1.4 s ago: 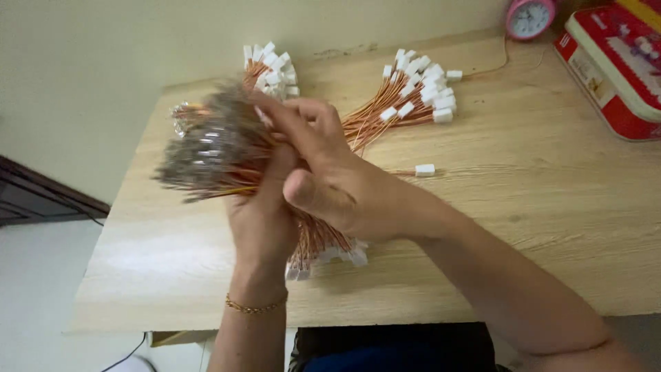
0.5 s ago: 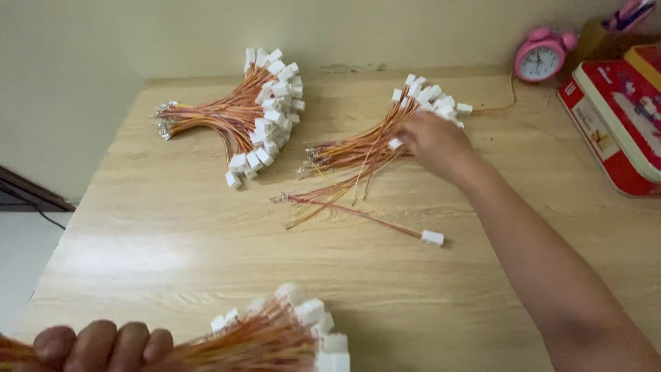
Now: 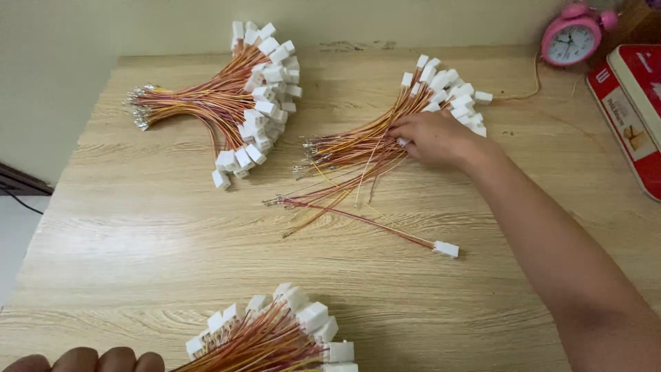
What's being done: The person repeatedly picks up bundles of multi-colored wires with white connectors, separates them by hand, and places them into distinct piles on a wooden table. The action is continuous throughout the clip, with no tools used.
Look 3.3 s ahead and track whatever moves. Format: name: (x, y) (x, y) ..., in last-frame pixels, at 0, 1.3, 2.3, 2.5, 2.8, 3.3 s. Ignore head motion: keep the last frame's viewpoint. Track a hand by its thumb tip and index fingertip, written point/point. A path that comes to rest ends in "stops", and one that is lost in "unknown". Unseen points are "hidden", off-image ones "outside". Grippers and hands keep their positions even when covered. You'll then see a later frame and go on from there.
thick bundle of orange wires with white connectors: hidden outside outside outside (309, 371) (368, 291)
small bunch of orange wires with white connectors: (351, 194) (361, 231) (393, 273) (401, 273) (449, 199) (414, 253)
right hand: (408, 144)/(396, 141) (409, 268)/(408, 221) (387, 276)/(397, 278) (394, 273)/(405, 275) (442, 211)/(439, 216) (422, 274)/(397, 234)

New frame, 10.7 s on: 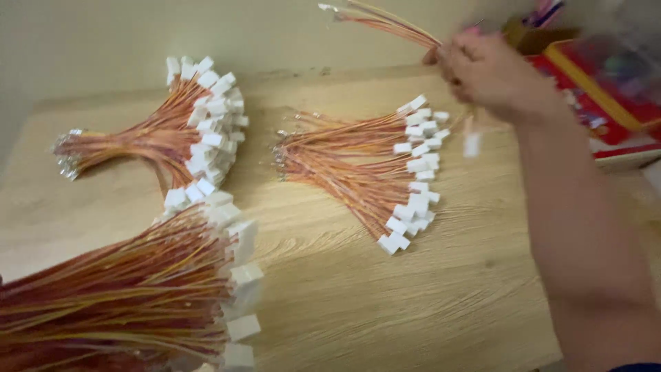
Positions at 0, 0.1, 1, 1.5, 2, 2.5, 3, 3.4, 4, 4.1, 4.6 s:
thick bundle of orange wires with white connectors: hidden hidden (243, 265) (278, 262) (235, 288) (86, 332) (68, 302) (61, 294) (28, 313) (38, 305) (34, 304)
small bunch of orange wires with white connectors: (434, 46) (481, 58) (534, 113) (317, 242) hidden hidden hidden hidden hidden hidden hidden
medium bundle of orange wires with white connectors: (351, 188) (351, 188) (351, 188) (351, 188) (351, 188) (347, 192) (355, 198) (361, 213) (363, 226) (362, 232) (362, 236)
right hand: (442, 51)/(427, 68) (482, 69)/(464, 74) (521, 124)/(510, 120) (323, 250)/(300, 228) (304, 287)/(284, 263) (351, 213)/(367, 175) (349, 197)/(362, 206) (371, 219)/(369, 217) (354, 239)/(365, 238) (359, 244)/(372, 246) (350, 248)/(366, 250)

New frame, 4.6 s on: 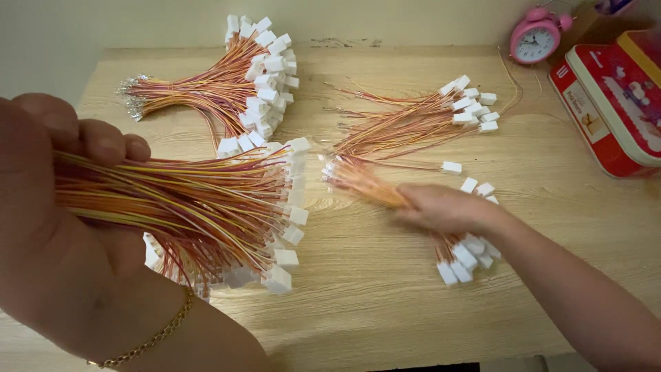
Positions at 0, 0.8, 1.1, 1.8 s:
thick bundle of orange wires with white connectors: (150, 196) (138, 196) (147, 192) (304, 207)
medium bundle of orange wires with white connectors: (405, 204) (397, 228) stops
single wire lead with white connector: (401, 165) (394, 165) (411, 134) outside
left hand: (29, 116)/(51, 145) (11, 125)/(31, 144) (34, 111)/(51, 138) (229, 104)/(254, 120)
right hand: (392, 214)/(406, 218) (404, 175)/(408, 148) (421, 122)/(432, 143) outside

